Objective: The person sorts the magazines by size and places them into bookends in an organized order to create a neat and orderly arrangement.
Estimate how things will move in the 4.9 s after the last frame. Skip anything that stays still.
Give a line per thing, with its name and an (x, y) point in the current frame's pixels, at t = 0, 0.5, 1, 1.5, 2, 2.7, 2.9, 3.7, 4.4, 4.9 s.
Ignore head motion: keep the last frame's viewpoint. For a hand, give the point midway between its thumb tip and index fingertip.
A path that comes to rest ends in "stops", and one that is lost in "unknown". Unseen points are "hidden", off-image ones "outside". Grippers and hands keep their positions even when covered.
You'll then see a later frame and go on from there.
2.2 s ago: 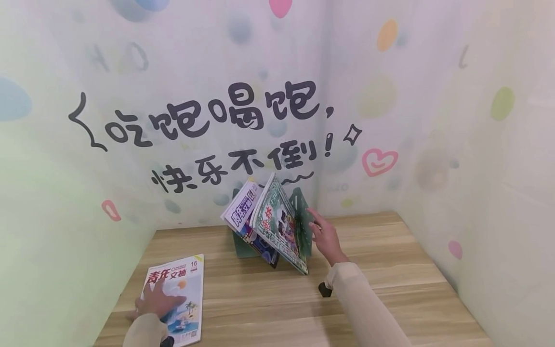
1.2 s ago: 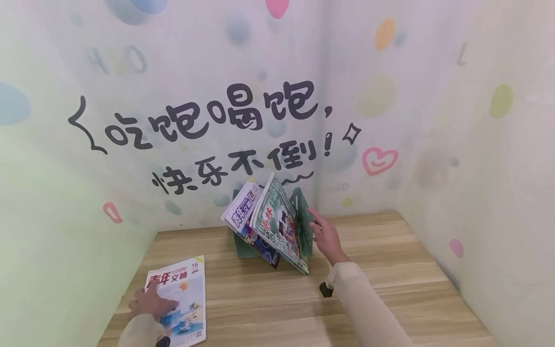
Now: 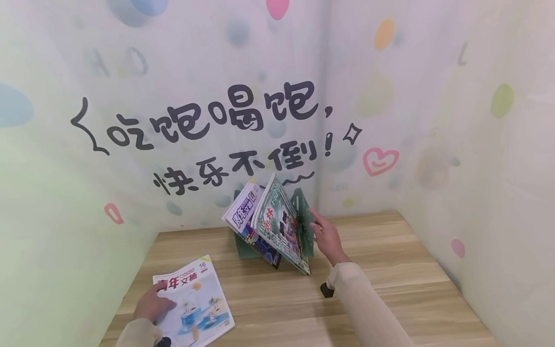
white magazine with red title and popsicle picture: (192, 303) (201, 300) (208, 298) (215, 293) (217, 290) (213, 287) (209, 288) (210, 297) (217, 293) (219, 286)
left hand: (169, 294) (178, 285) (182, 279) (189, 275) (192, 270) (190, 264) (189, 264) (193, 271) (198, 266) (199, 260)

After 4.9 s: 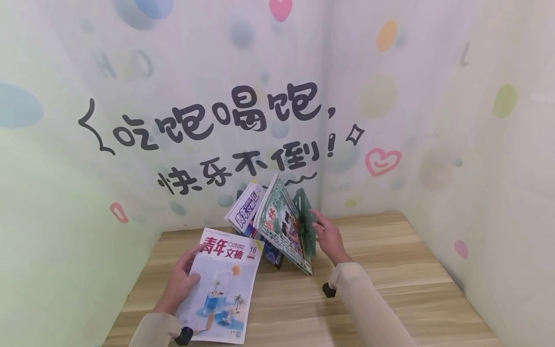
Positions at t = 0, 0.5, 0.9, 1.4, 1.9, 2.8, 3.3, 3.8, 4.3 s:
white magazine with red title and popsicle picture: (222, 284) (224, 279) (224, 279) (228, 274) (230, 260) (238, 243) (238, 235) (238, 228) (237, 220)
left hand: (202, 259) (204, 254) (204, 254) (205, 253) (204, 246) (210, 241) (213, 234) (214, 231) (216, 226)

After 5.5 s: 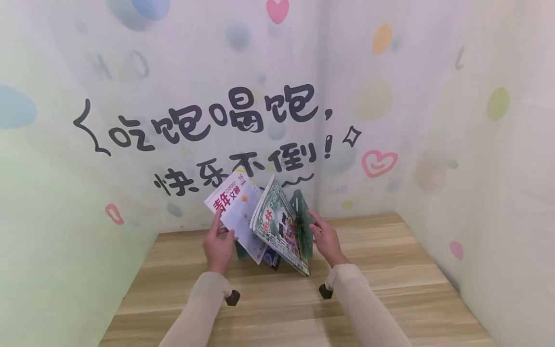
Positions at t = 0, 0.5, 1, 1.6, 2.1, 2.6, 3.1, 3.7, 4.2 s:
white magazine with red title and popsicle picture: (243, 215) (248, 213) (252, 216) (254, 219) (256, 221) (259, 226) stops
left hand: (226, 220) (231, 217) (237, 219) (240, 224) (244, 227) (248, 229) (249, 233) (248, 238) (248, 246)

